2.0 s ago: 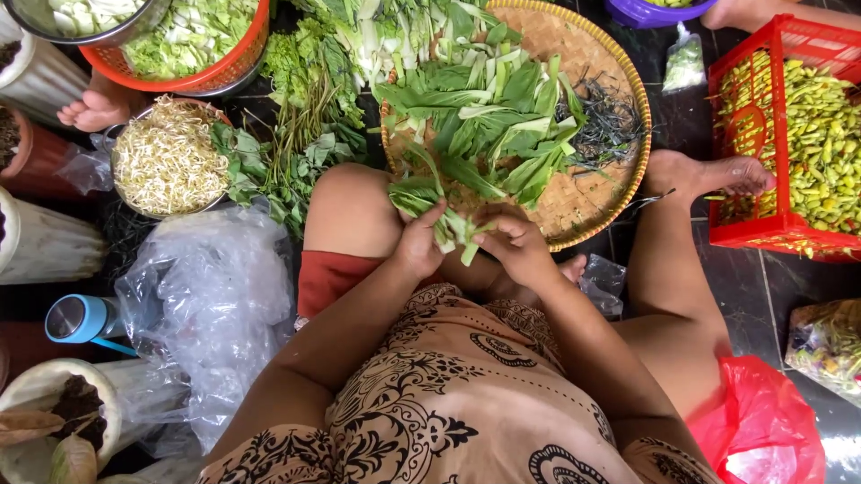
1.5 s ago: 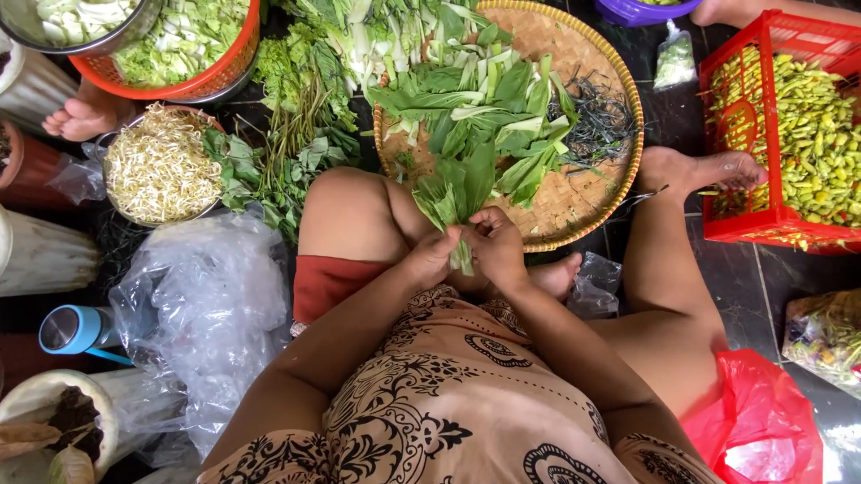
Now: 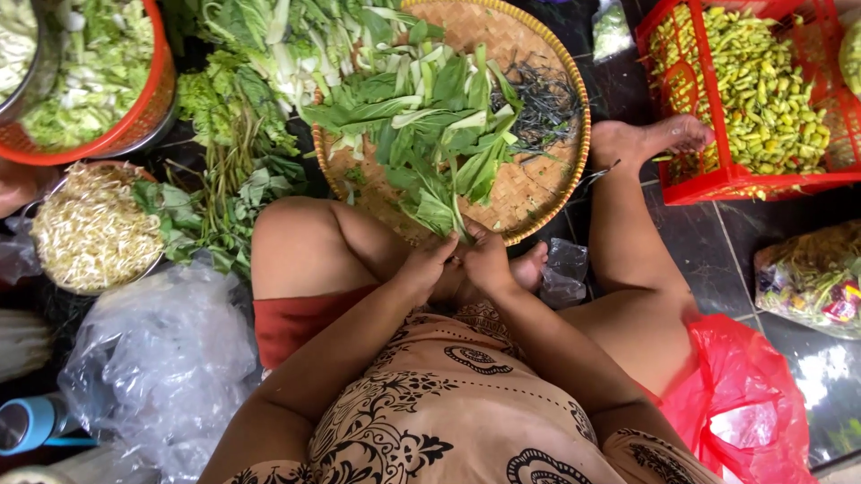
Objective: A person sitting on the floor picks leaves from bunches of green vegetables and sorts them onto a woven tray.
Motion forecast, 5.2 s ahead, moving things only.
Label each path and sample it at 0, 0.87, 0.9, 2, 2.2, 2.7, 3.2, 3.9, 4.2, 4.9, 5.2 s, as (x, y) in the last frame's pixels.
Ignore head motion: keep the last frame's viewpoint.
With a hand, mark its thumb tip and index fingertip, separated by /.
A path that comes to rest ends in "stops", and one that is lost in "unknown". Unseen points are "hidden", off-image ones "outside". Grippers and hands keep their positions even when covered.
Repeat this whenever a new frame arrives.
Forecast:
bunch of bok choy leaves: (439, 208) (432, 195) (431, 195) (456, 156) (511, 160) (481, 182) (426, 178) (406, 254) (385, 249) (372, 252) (371, 249)
thin black tie strip: hidden hidden hidden (519, 168) (508, 174) (479, 190) (448, 207) (407, 258) (389, 281) stops
left hand: (461, 232)/(460, 235) (431, 232)/(440, 230) (431, 232)/(440, 230) (452, 196)/(462, 187) (483, 205)/(484, 192) (454, 217)/(441, 202) (408, 208)/(406, 211) (421, 272)/(420, 262) (381, 297)/(380, 281) (378, 303)/(380, 299) (377, 290)/(379, 288)
right hand: (452, 244)/(454, 219) (517, 182)/(522, 173) (526, 175)/(532, 169) (511, 166)/(502, 158) (476, 196)/(466, 195) (454, 207)/(453, 193) (446, 211)/(443, 206) (398, 264)/(395, 265) (395, 279)/(391, 280) (392, 284)/(388, 272) (391, 286)/(384, 268)

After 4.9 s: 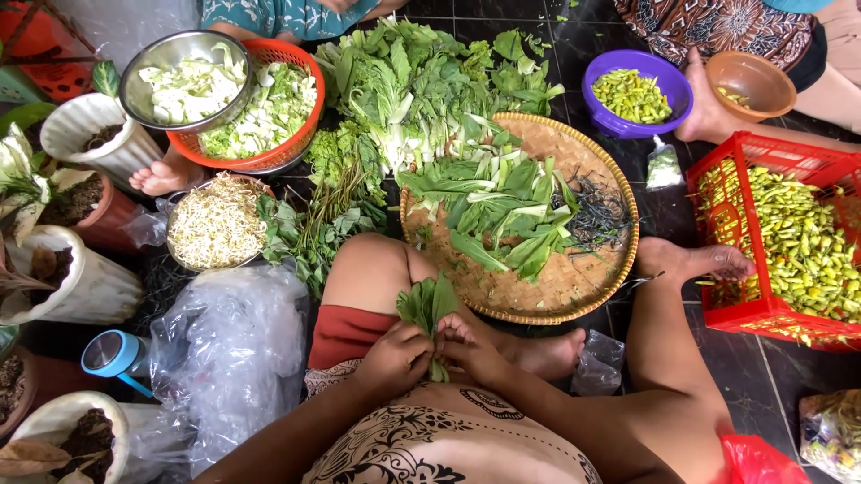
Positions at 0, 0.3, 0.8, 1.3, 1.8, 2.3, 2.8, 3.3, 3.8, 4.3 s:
left hand: (427, 356)/(430, 353) (428, 347)/(430, 345) (426, 347)/(433, 348) (429, 355)/(430, 359) (430, 344)/(434, 348) (427, 337)/(434, 338) (428, 345)/(427, 348) (427, 343)/(425, 342) stops
right hand: (439, 347)/(437, 336) (437, 350)/(433, 333) (437, 348)/(439, 332) (428, 361)/(422, 348) (435, 347)/(447, 305) (436, 343)/(434, 339) (431, 351)/(433, 342) (429, 344)/(430, 332) (429, 345)/(433, 331) (435, 346)/(435, 348)

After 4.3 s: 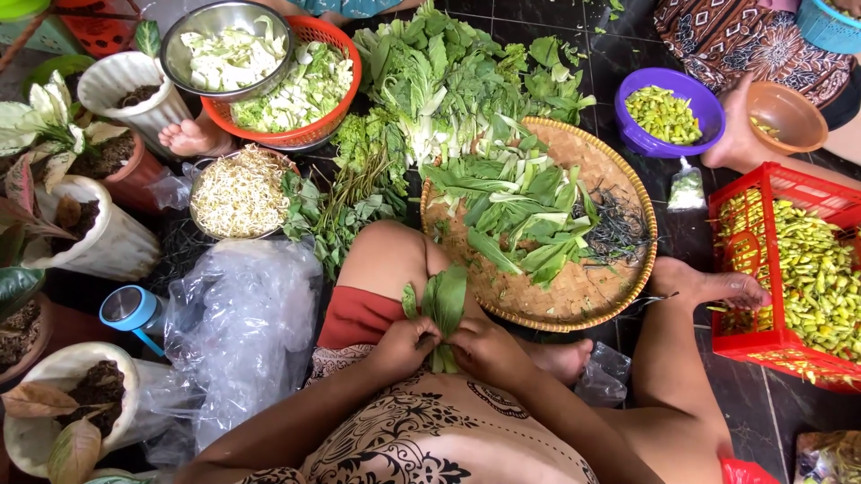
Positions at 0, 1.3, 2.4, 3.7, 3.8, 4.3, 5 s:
bunch of bok choy leaves: (441, 307) (437, 298) (437, 295) (439, 303) (438, 308) (480, 288) (575, 94)
thin black tie strip: hidden (443, 331) hidden (436, 335) (436, 337) (474, 319) hidden
left hand: (435, 336)/(440, 335) (444, 333)/(434, 341) (430, 331)/(433, 326) (428, 336)/(431, 333) (421, 331)/(422, 328) (468, 317)/(470, 310) (501, 303)/(502, 304)
right hand: (451, 341)/(451, 343) (449, 332)/(447, 334) (445, 345)/(447, 345) (443, 338)/(437, 343) (445, 339)/(445, 346) (472, 334)/(480, 320) (571, 140)/(567, 123)

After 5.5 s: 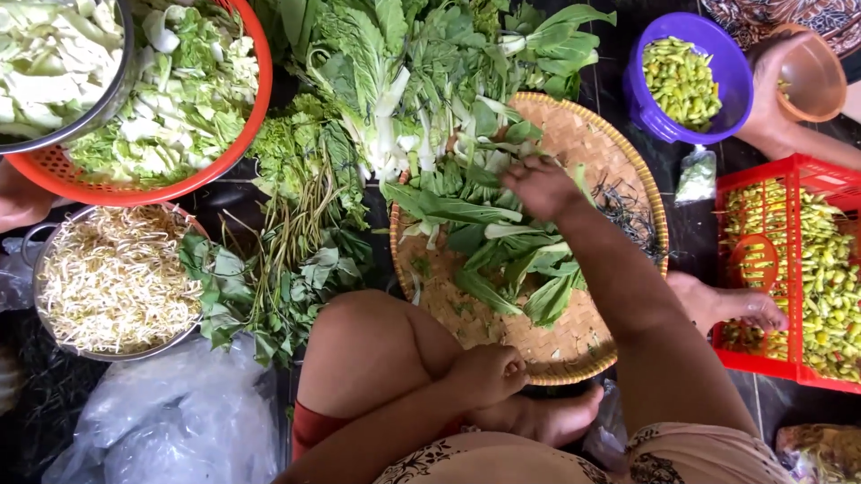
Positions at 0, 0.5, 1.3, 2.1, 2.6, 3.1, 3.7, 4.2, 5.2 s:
bunch of bok choy leaves: (495, 202) (526, 212) (536, 272) (539, 303) (533, 311) (539, 311) (489, 301) (472, 297) (486, 293)
left hand: (522, 381)/(516, 375) (519, 374)/(517, 363) (507, 343)/(507, 334) (512, 336)/(500, 315) (524, 358)/(525, 336) (522, 337)/(517, 336) (507, 326)/(509, 325) (491, 319)/(491, 319) (488, 331)/(492, 327)
right hand: (532, 197)/(504, 176) (584, 211)/(579, 188) (568, 295)/(564, 304) (557, 347)/(556, 348) (540, 362)/(545, 348) (559, 364)/(561, 348) (543, 327)/(537, 341) (538, 339)/(539, 324) (656, 306)/(654, 303)

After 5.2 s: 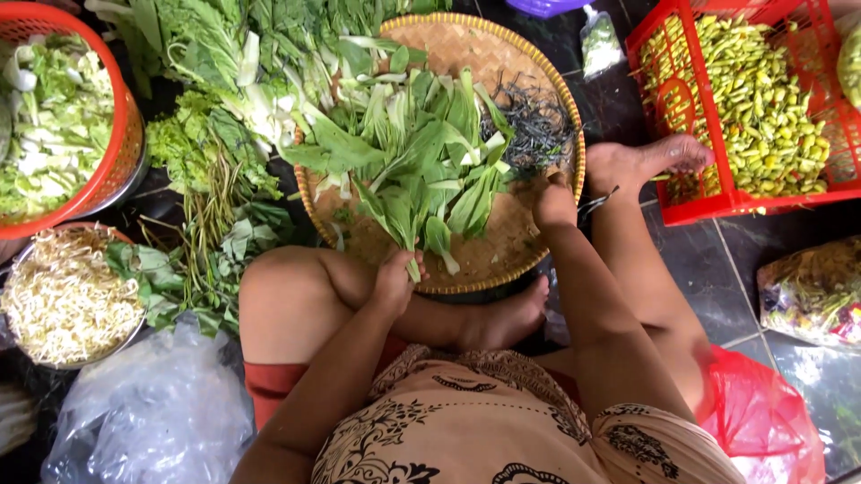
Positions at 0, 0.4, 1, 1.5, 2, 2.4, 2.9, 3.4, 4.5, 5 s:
bunch of bok choy leaves: (401, 215) (409, 201) (416, 186) (468, 230) (422, 229) (425, 229) (420, 235) (418, 266) (376, 317) (371, 316)
thin black tie strip: hidden (543, 172) (488, 228) (475, 248) (462, 271) hidden hidden hidden (406, 365) (384, 345)
left hand: (411, 249)/(417, 245) (418, 243)/(423, 237) (439, 232)/(439, 227) (473, 271)/(468, 264) (434, 256)/(430, 256) (443, 274)/(435, 269) (431, 287)/(405, 262) (418, 304)/(417, 297) (390, 361)/(393, 367) (381, 340)/(385, 336)
right hand: (577, 183)/(581, 182) (535, 168)/(535, 166) (492, 212)/(486, 215) (470, 260)/(469, 254) (461, 273)/(467, 272) (413, 291)/(411, 293) (404, 283)/(398, 280) (397, 311)/(394, 314) (396, 317)/(399, 321) (391, 348)/(383, 351)

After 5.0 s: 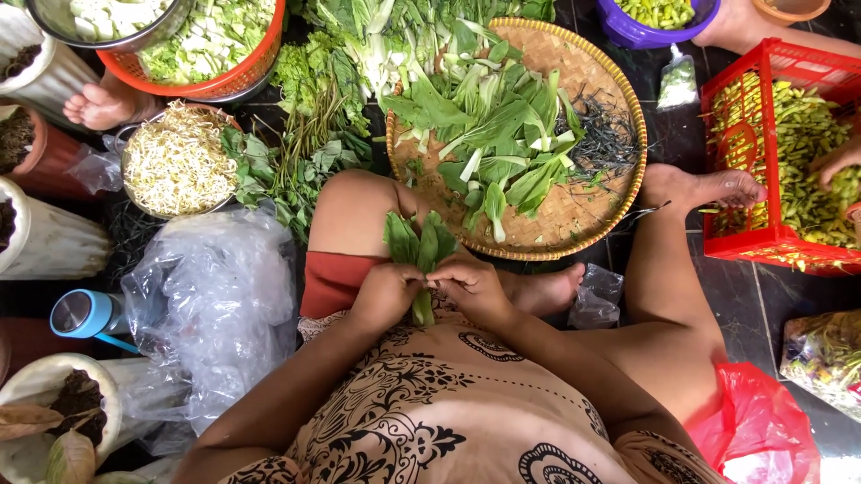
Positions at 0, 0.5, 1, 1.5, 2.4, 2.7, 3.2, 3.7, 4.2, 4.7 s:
right hand: (434, 278)/(427, 277) (429, 284)/(428, 280) (424, 290)/(423, 282) (421, 278)/(434, 281) (422, 282)/(424, 280) (421, 279)/(423, 285) (442, 285)/(433, 279) (430, 287)/(427, 283) (448, 278)/(448, 277) (446, 272)/(446, 267)

